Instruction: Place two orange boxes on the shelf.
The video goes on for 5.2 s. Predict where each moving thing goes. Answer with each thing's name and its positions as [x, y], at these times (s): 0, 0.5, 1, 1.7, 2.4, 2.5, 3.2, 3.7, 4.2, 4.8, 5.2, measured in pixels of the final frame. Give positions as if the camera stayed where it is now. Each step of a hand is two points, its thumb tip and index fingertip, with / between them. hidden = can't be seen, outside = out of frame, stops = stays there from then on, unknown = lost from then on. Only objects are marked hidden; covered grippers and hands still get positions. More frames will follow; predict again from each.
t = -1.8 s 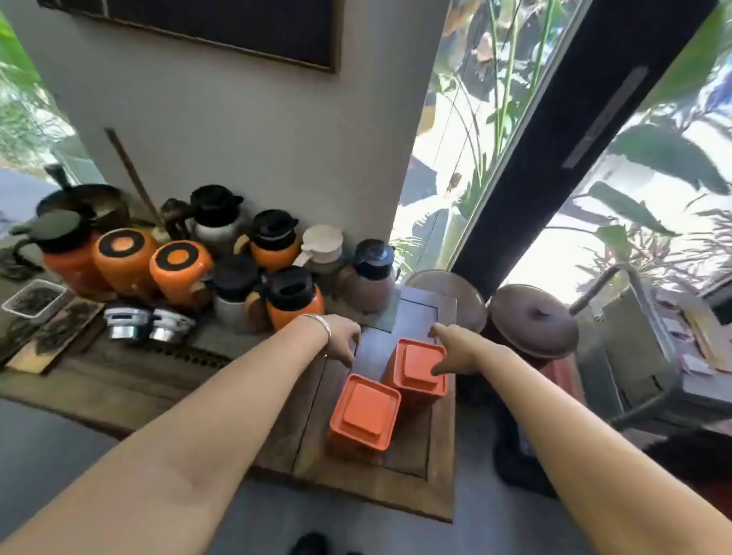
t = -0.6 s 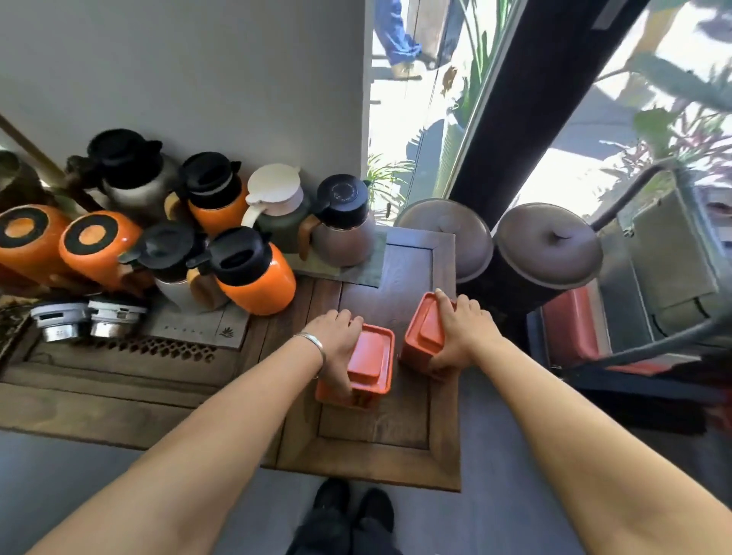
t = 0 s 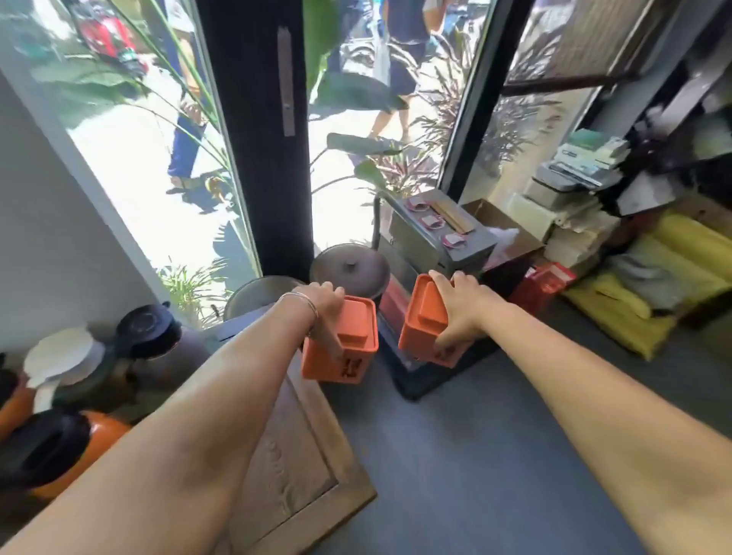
orange tea tin with black characters: [342, 341] [727, 324] outside outside outside outside outside outside outside outside outside
orange tea tin with black characters: [436, 323] outside outside outside outside outside outside outside outside outside outside
left hand: [345, 359]/[341, 303] [717, 343]/[696, 283] outside outside outside outside outside outside outside outside outside
right hand: [430, 351]/[429, 269] outside outside outside outside outside outside outside outside outside outside

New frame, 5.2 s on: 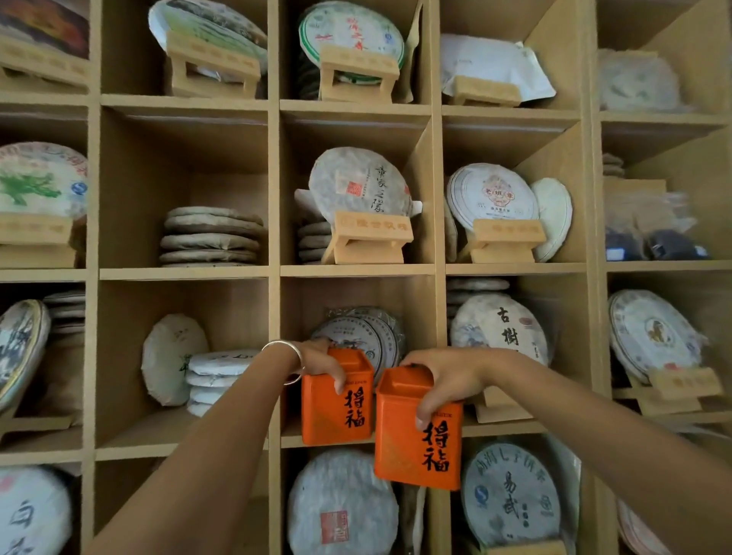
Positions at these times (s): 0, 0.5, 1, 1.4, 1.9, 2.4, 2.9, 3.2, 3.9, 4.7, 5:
orange tea tin with black characters: [419, 428] [411, 429] [409, 393] [400, 385] [401, 392] stops
left hand: [341, 393]/[334, 356] [334, 386]/[344, 354] [342, 391]/[344, 349] [362, 375]/[370, 307] [373, 392]/[380, 351] [382, 392]/[376, 355] [382, 390]/[373, 363] [381, 389]/[373, 361] [334, 380]/[335, 352] [336, 379]/[335, 351] [346, 380]/[349, 342]
right hand: [420, 423]/[397, 373] [412, 423]/[393, 377] [411, 394]/[390, 343] [395, 389]/[379, 334] [398, 394]/[390, 362] [404, 393]/[398, 346] [404, 388]/[394, 347] [402, 388]/[395, 346] [362, 380]/[363, 343] [349, 382]/[344, 358] [367, 376]/[370, 348]

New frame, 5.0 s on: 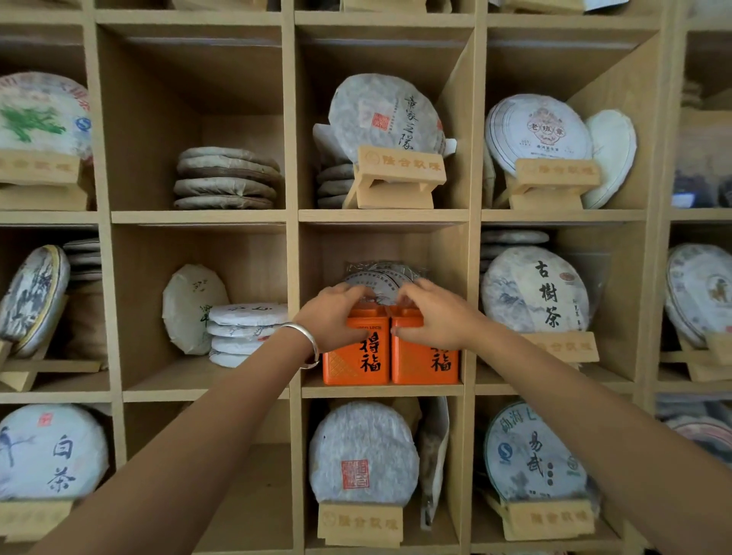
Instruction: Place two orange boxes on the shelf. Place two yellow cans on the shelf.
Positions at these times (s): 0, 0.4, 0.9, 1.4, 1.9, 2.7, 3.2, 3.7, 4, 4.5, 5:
left hand: [369, 333]/[373, 294] [383, 331]/[387, 317] [381, 332]/[386, 317] [379, 329]/[386, 316] [379, 330]/[384, 317] [418, 307]/[419, 296] [712, 427]/[709, 405] unknown
right hand: [392, 329]/[395, 301] [423, 325]/[419, 319] [423, 323]/[418, 320] [422, 324]/[418, 319] [423, 324]/[419, 318] [439, 315]/[436, 300] outside unknown

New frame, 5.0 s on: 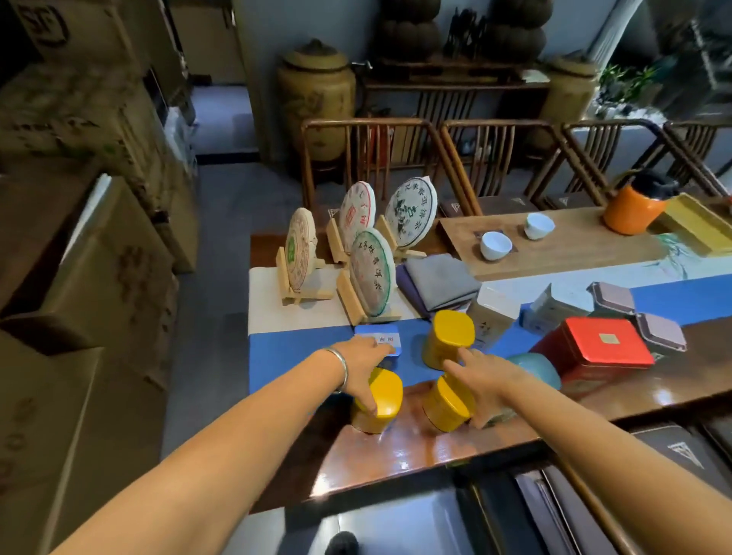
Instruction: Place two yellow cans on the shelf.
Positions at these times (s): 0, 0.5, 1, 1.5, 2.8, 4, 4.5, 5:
yellow can: [377, 402] [385, 399] [338, 409] outside hidden hidden hidden hidden
yellow can: [448, 404] [438, 393] [410, 388] outside hidden hidden hidden hidden
left hand: [375, 410]/[390, 349] [382, 423]/[390, 365] [355, 411]/[339, 354] outside unknown
right hand: [471, 416]/[450, 366] [458, 408]/[440, 364] [418, 395]/[406, 355] outside unknown

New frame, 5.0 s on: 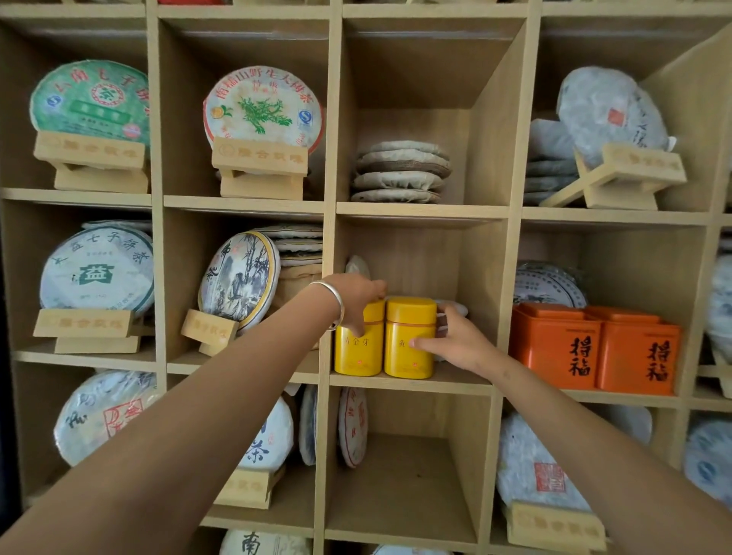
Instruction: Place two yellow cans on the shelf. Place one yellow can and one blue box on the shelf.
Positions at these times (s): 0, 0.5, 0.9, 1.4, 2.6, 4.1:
left hand: [360, 333]/[381, 293] [362, 334]/[380, 292] [363, 338]/[380, 292] [382, 318]/[389, 285] [384, 310]/[392, 279] unknown
right hand: [408, 342]/[427, 308] [408, 344]/[426, 309] [408, 347]/[426, 309] [405, 330]/[412, 277] [405, 334]/[405, 287] unknown

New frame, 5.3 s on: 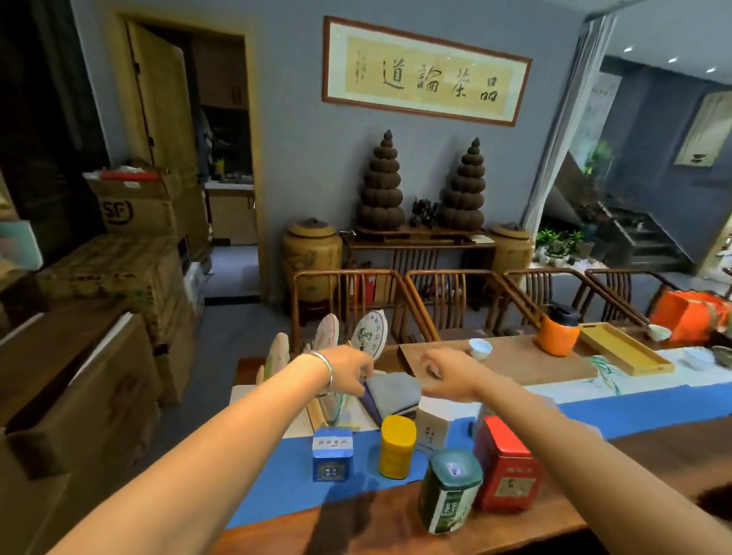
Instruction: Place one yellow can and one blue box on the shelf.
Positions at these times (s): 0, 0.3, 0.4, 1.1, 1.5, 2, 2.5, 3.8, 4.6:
yellow can: [397, 446] [397, 446] [397, 446] [390, 451] [360, 454] [132, 525] hidden hidden hidden
small blue tin box: [333, 455] [333, 455] [333, 455] [336, 452] [304, 473] outside hidden hidden hidden
left hand: [364, 390]/[370, 372] [339, 420]/[345, 398] [336, 430]/[339, 408] [335, 470]/[323, 431] [303, 489]/[284, 463] outside unknown
right hand: [421, 388]/[423, 366] [397, 416]/[397, 390] [395, 422]/[396, 393] [397, 461]/[382, 415] [367, 462]/[348, 425] [141, 543]/[94, 490] unknown

